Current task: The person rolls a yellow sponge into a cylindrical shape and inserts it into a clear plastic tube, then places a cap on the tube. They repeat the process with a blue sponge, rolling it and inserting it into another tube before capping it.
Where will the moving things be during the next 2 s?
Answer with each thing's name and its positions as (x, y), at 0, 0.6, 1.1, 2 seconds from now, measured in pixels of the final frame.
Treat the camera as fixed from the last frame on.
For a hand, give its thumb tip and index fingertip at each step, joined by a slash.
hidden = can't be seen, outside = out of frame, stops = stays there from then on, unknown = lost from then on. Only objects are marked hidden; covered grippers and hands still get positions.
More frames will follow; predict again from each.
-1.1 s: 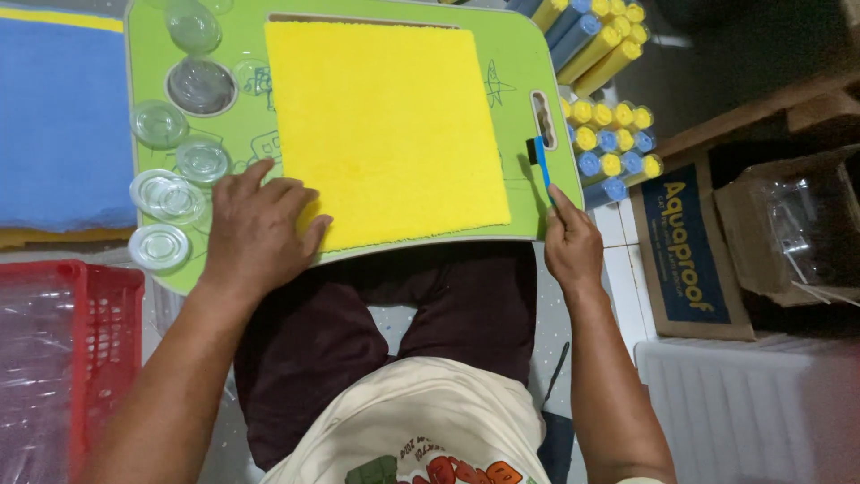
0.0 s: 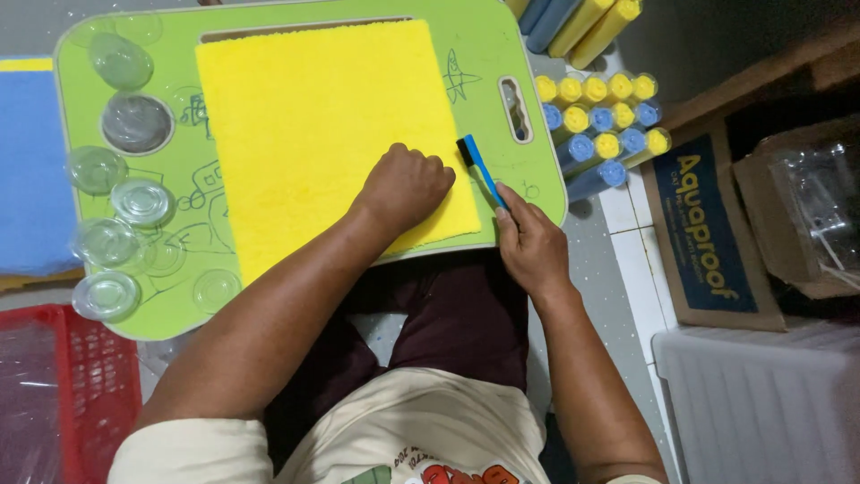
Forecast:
left hand: (429, 179)/(430, 185) (418, 182)/(420, 180) (424, 172)/(426, 176) (420, 182)/(409, 181)

